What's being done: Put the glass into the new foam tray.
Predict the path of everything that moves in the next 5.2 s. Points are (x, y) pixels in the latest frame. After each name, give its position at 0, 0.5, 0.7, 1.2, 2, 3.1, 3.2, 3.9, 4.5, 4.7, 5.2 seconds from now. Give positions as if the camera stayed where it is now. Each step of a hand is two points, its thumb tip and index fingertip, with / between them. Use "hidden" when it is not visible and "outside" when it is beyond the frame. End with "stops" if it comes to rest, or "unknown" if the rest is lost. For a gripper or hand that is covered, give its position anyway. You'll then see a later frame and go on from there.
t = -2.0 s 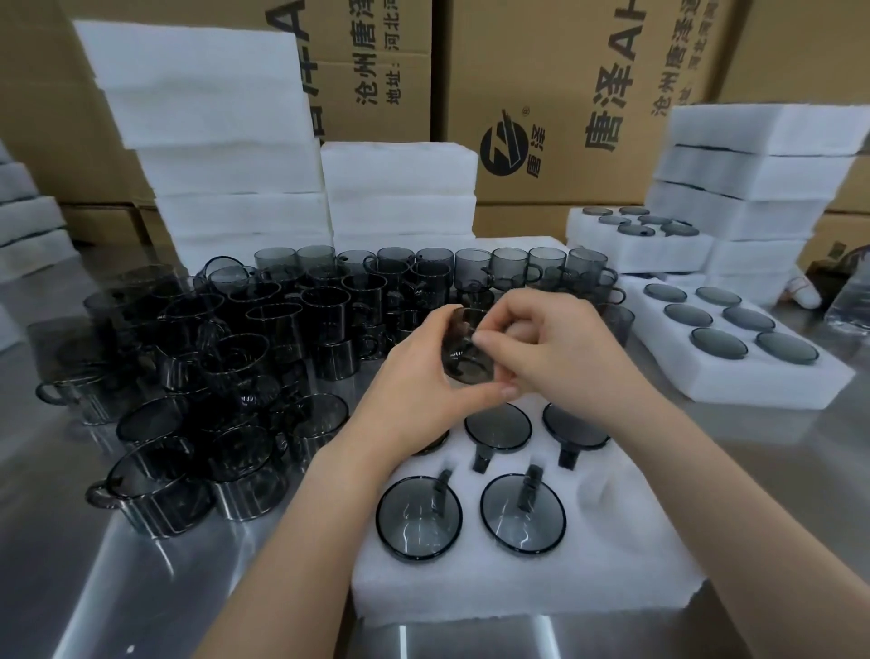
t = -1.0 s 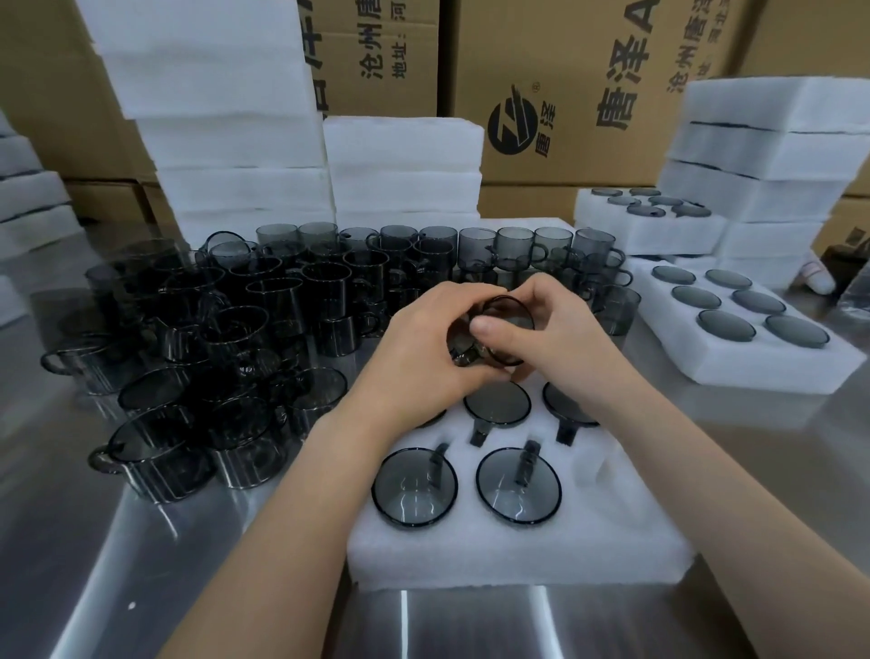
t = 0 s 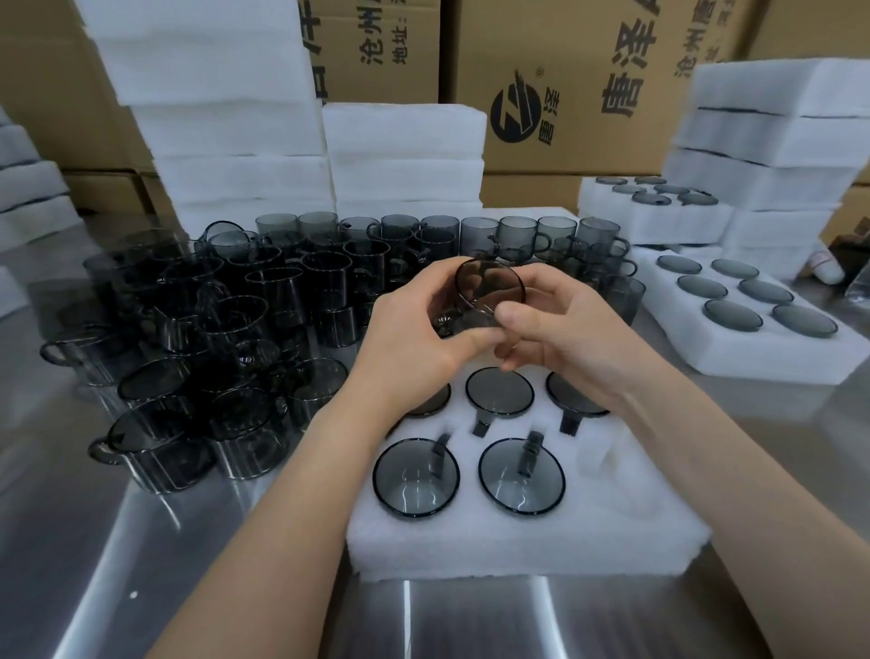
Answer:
smoky glass cup with handle: (478, 296) (499, 324) (476, 296) (479, 297) (483, 298) (473, 287) (469, 279) (483, 296) (491, 294) (502, 297) (492, 309)
left hand: (502, 332)/(488, 269) (521, 365)/(510, 279) (508, 335)/(479, 257) (504, 341)/(482, 253) (513, 342)/(498, 264) (501, 317)/(471, 244) (494, 305)/(464, 239) (501, 305)/(483, 265) (503, 311)/(485, 233) (527, 341)/(512, 245) (510, 357)/(492, 274)
right hand: (488, 314)/(486, 289) (508, 267)/(533, 308) (542, 251)/(501, 261) (494, 303)/(493, 257) (518, 278)/(485, 263) (512, 272)/(510, 311) (516, 272)/(503, 300) (536, 244)/(525, 310) (523, 264)/(492, 246) (526, 259)/(505, 243) (513, 262)/(466, 292)

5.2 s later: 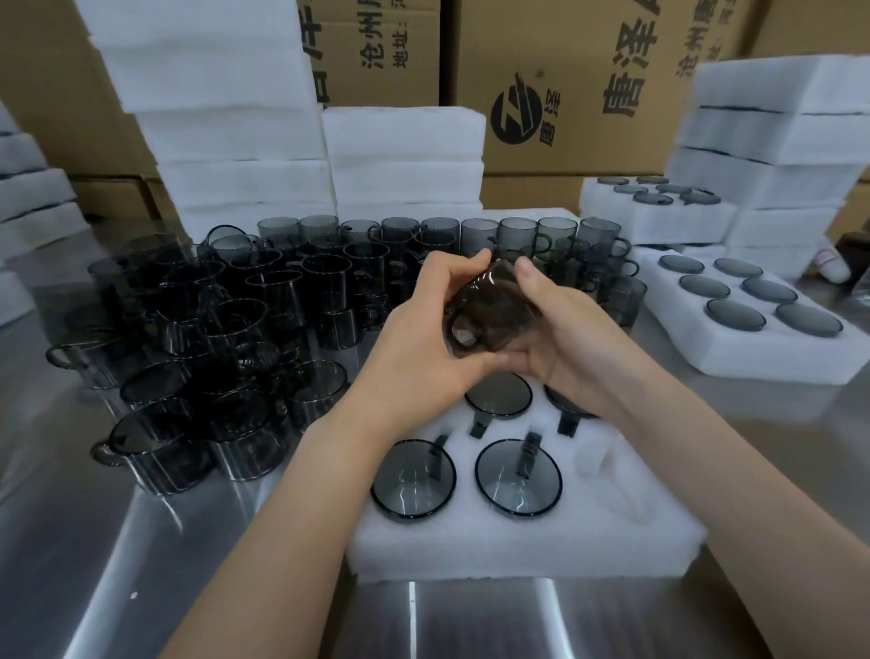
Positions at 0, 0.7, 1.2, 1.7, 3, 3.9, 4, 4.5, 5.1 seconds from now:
smoky glass cup with handle: (489, 310) (504, 298) (498, 311) (527, 327) (628, 453) (632, 461) (634, 458) (642, 452) (601, 444)
left hand: (508, 358)/(489, 275) (500, 356)/(495, 254) (523, 365)/(497, 239) (537, 384)/(536, 243) (451, 305)/(476, 303) (460, 320)/(485, 321) (460, 320)/(482, 321) (459, 322)/(480, 327) (452, 320)/(447, 350)
right hand: (510, 263)/(463, 294) (522, 249)/(458, 274) (516, 258)/(468, 279) (513, 260)/(478, 269) (571, 466)/(590, 429) (573, 484)/(563, 402) (579, 489)/(565, 417) (568, 491)/(571, 417) (583, 452)/(557, 365)

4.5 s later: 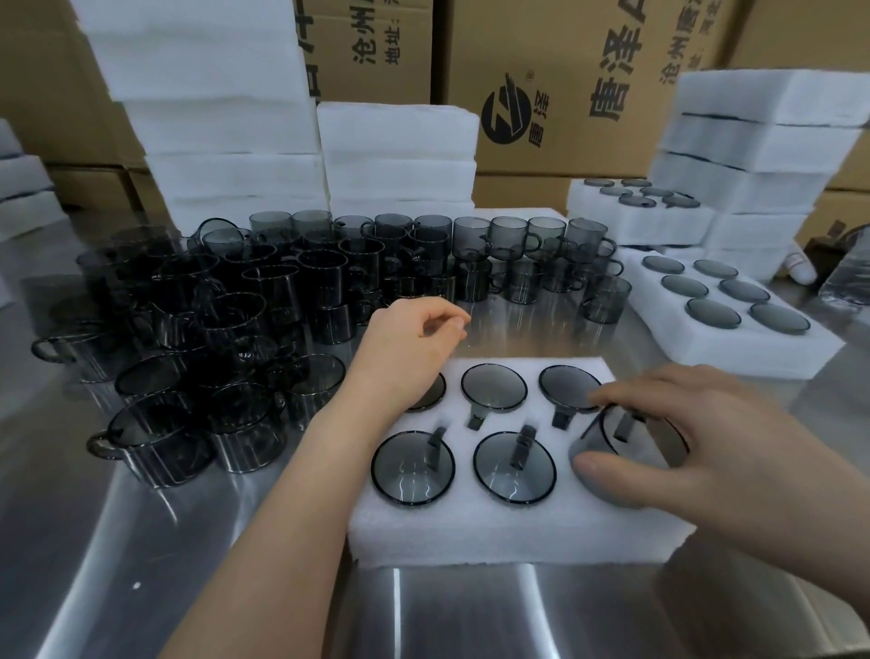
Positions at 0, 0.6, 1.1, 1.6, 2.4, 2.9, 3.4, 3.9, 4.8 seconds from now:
smoky glass cup with handle: (631, 440) (592, 434) (603, 442) stops
smoky glass cup with handle: (606, 299) (606, 299) (597, 298) (567, 280) (473, 306) (494, 326) (479, 301) (495, 318) (489, 324)
left hand: (456, 317)/(476, 322) (449, 316)/(443, 344) (454, 321)/(445, 350) (466, 327)/(468, 321) (499, 340)/(480, 279) (504, 366)/(506, 280) (498, 340)/(483, 282) (521, 355)/(498, 280) (504, 369)/(505, 281)
right hand: (566, 475)/(565, 407) (578, 439)/(551, 359) (593, 288)/(591, 268) (584, 274)/(575, 269) (471, 335)/(469, 263) (489, 275)/(512, 300) (490, 319)/(481, 279) (514, 258)/(506, 290) (473, 315)/(499, 291)

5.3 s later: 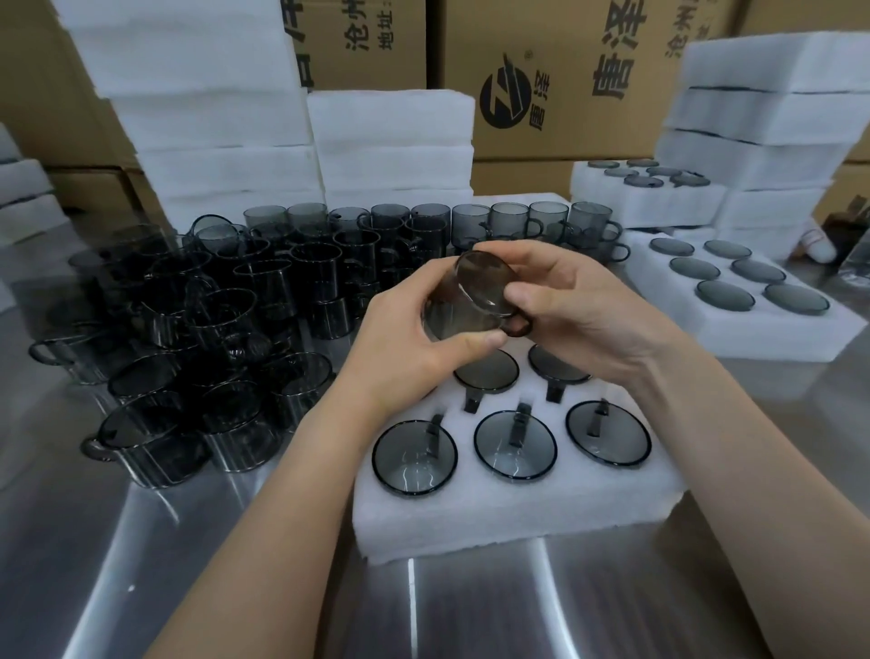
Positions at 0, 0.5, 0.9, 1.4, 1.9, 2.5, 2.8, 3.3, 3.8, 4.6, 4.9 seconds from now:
smoky glass cup with handle: (470, 296) (480, 304) (461, 276) (453, 272) (481, 290) (484, 281) (492, 280) (517, 277) (490, 281) (501, 300) (499, 310)
left hand: (501, 335)/(484, 269) (514, 342)/(490, 277) (488, 301)/(459, 236) (462, 267)/(462, 265) (500, 315)/(469, 255) (478, 287)/(478, 240) (512, 317)/(484, 250) (513, 329)/(490, 248) (517, 324)/(492, 234) (530, 369)/(507, 238) (534, 357)/(525, 231)
right hand: (503, 295)/(474, 257) (508, 249)/(497, 268) (497, 254)/(503, 301) (500, 274)/(481, 270) (511, 240)/(528, 311) (501, 257)/(473, 251) (499, 253)/(505, 248) (530, 240)/(506, 252) (510, 232)/(465, 265) (511, 240)/(453, 266) (506, 254)/(475, 257)

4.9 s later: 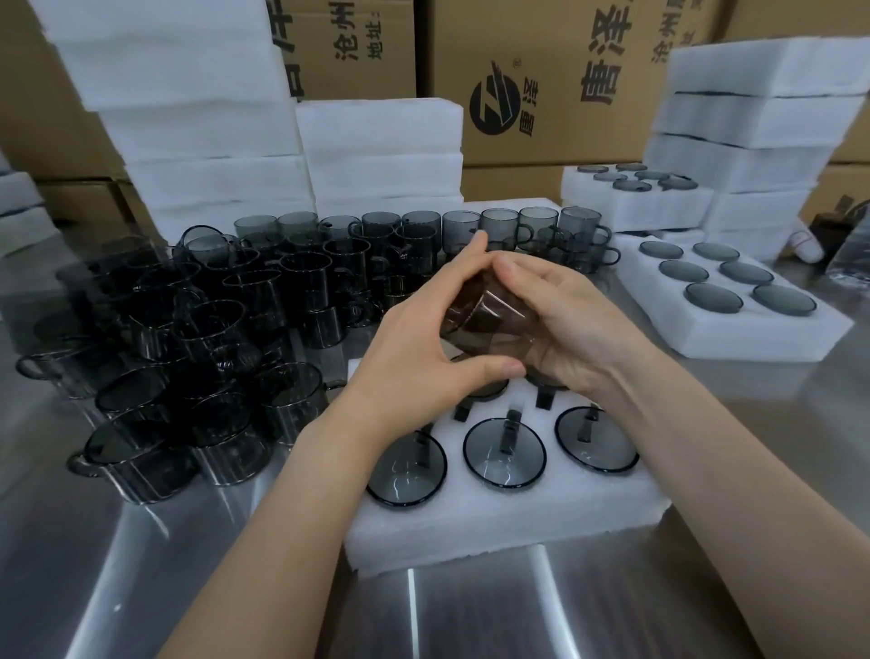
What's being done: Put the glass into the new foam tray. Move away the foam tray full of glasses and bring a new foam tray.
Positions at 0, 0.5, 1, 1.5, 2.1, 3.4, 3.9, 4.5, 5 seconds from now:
smoky glass cup with handle: (595, 439) (595, 439) (595, 439) (613, 428) (615, 423) hidden hidden hidden (832, 254)
smoky glass cup with handle: (487, 318) (475, 300) (510, 293) (545, 303) (639, 324) hidden hidden hidden (556, 343)
white six-hole foam tray: (504, 443) (504, 443) (504, 443) (525, 419) (526, 411) hidden hidden (758, 253) (758, 253)
left hand: (522, 365)/(510, 240) (511, 342)/(480, 227) (383, 406)/(370, 391) (466, 513)/(443, 481) (446, 420)/(433, 394) unknown
right hand: (492, 263)/(462, 265) (484, 268)/(453, 263) (505, 269)/(497, 247) (536, 269)/(530, 263) (654, 284)/(633, 298) unknown

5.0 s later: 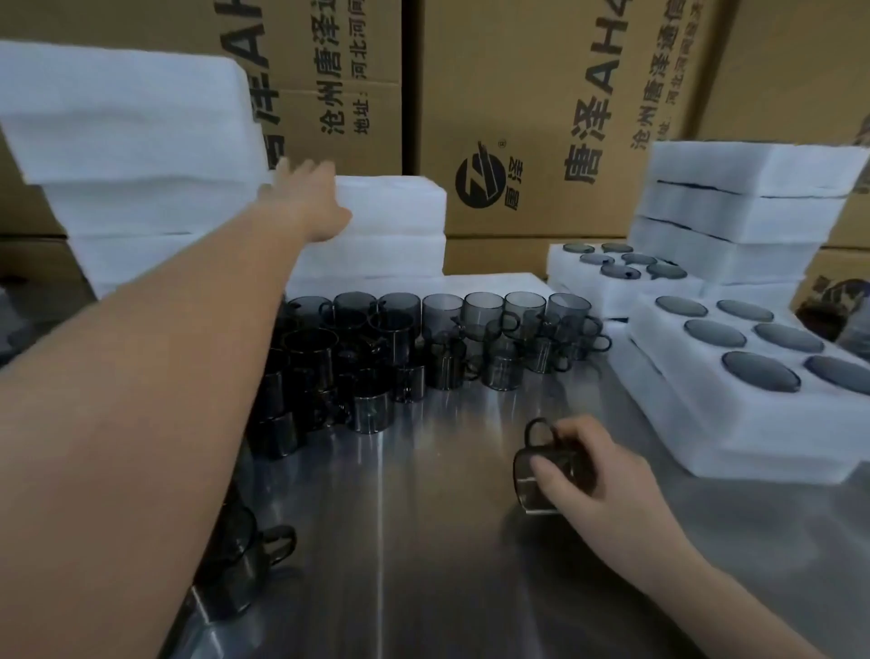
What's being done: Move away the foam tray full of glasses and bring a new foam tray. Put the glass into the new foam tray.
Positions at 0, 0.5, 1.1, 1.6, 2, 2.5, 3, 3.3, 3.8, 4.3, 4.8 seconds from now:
smoky glass cup with handle: (549, 476) (644, 469) hidden outside hidden outside (389, 637) outside outside outside outside
smoky glass cup with handle: (368, 402) (368, 402) (368, 402) (368, 402) (368, 402) (368, 402) (368, 402) (368, 402) (368, 402) (383, 408) (425, 405)
white six-hole foam tray: (364, 204) (416, 113) (538, 607) (525, 604) (528, 607) (513, 616) (539, 618) (516, 655) (511, 647) stops
left hand: (338, 212)/(323, 180) (340, 141)/(358, 100) outside (364, 502)/(373, 446) (359, 520)/(392, 464) (345, 512)/(400, 477) (370, 493)/(383, 457) (379, 450)/(397, 445) (454, 459)/(444, 491) (446, 440)/(453, 456) (453, 446)/(414, 375)
right hand: (531, 468)/(546, 458) (583, 411)/(593, 410) (612, 444)/(614, 423) (428, 488)/(407, 433) (449, 505)/(394, 548) (423, 538)/(337, 507) (489, 484)/(477, 435) (492, 492)/(487, 504) (432, 398)/(400, 376) (413, 413)/(396, 413) (444, 411)/(447, 417)

